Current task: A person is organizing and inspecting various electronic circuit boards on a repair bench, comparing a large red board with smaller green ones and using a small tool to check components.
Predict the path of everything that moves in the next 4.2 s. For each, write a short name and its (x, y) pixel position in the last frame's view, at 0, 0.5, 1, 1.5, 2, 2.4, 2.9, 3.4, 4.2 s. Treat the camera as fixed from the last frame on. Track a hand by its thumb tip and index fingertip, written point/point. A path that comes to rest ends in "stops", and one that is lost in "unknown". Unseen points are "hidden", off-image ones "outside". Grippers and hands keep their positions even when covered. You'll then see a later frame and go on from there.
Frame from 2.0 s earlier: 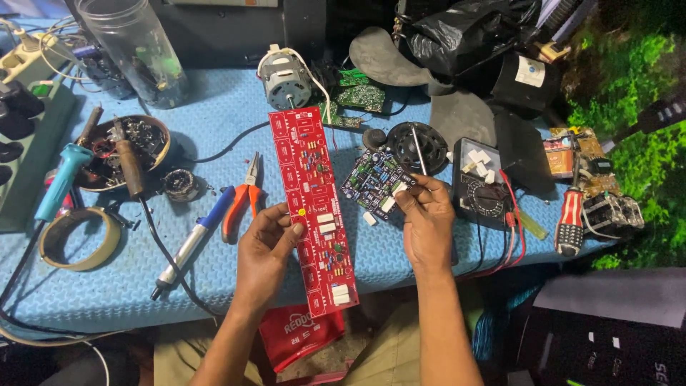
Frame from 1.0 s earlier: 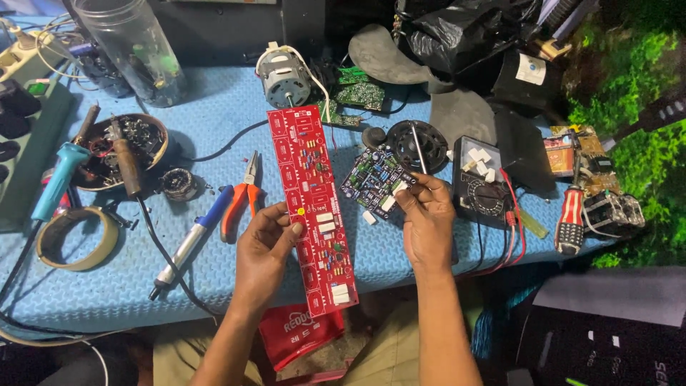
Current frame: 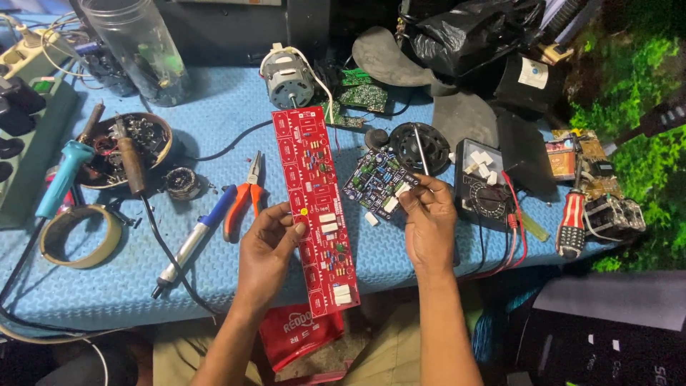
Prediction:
small square circuit board with red underside: (381, 184) (381, 185) (382, 184) (382, 183) (380, 180) (375, 179) (375, 180) (342, 201) (330, 206)
right hand: (403, 193)/(418, 178) (404, 192)/(418, 178) (405, 192)/(419, 177) (405, 191)/(418, 175) (404, 192)/(416, 174) (394, 196)/(409, 173) (394, 196)/(411, 174) (363, 226)/(354, 232) (357, 239)/(345, 236)

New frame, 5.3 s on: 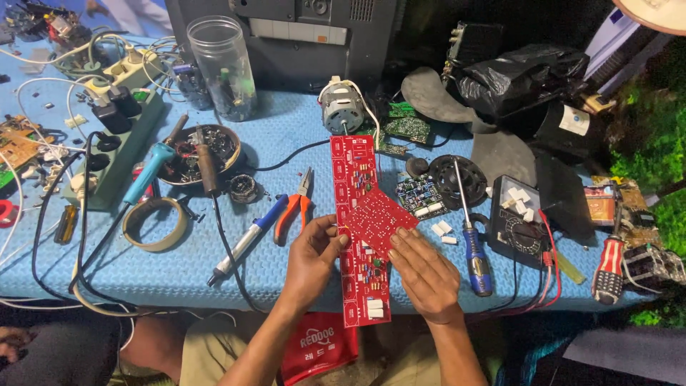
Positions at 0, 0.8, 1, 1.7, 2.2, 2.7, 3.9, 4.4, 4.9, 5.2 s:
small square circuit board with red underside: (378, 222) (378, 223) (378, 223) (378, 224) (410, 214) (434, 199) stops
right hand: (401, 258)/(390, 251) (397, 262)/(388, 253) (393, 261)/(387, 253) (392, 261)/(387, 254) (435, 233)/(435, 231) (453, 225)/(467, 224) (452, 225)/(470, 218) (451, 227)/(474, 211) stops

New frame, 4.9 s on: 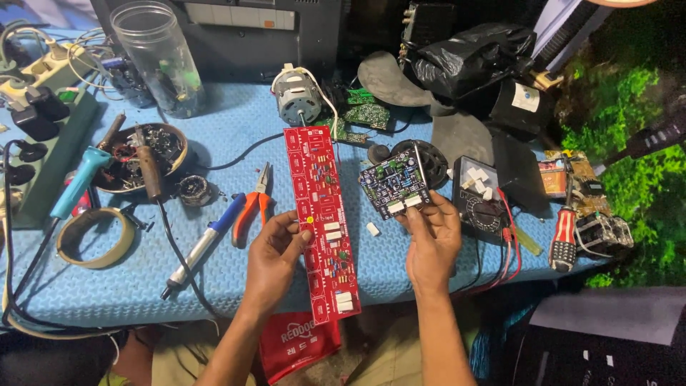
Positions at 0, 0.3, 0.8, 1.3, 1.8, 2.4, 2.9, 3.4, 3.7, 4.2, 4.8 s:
small square circuit board with red underside: (396, 186) (395, 185) (395, 185) (424, 182) (425, 181) (426, 181) (425, 181) (424, 182) (424, 181) (422, 181) (383, 201)
right hand: (412, 212)/(434, 193) (413, 212)/(434, 194) (413, 211)/(433, 194) (431, 213)/(455, 201) (433, 213)/(456, 202) (433, 212)/(456, 202) (432, 214)/(456, 202) (431, 213)/(455, 202) (431, 213)/(455, 203) (430, 212)/(452, 201) (404, 222)/(417, 198)

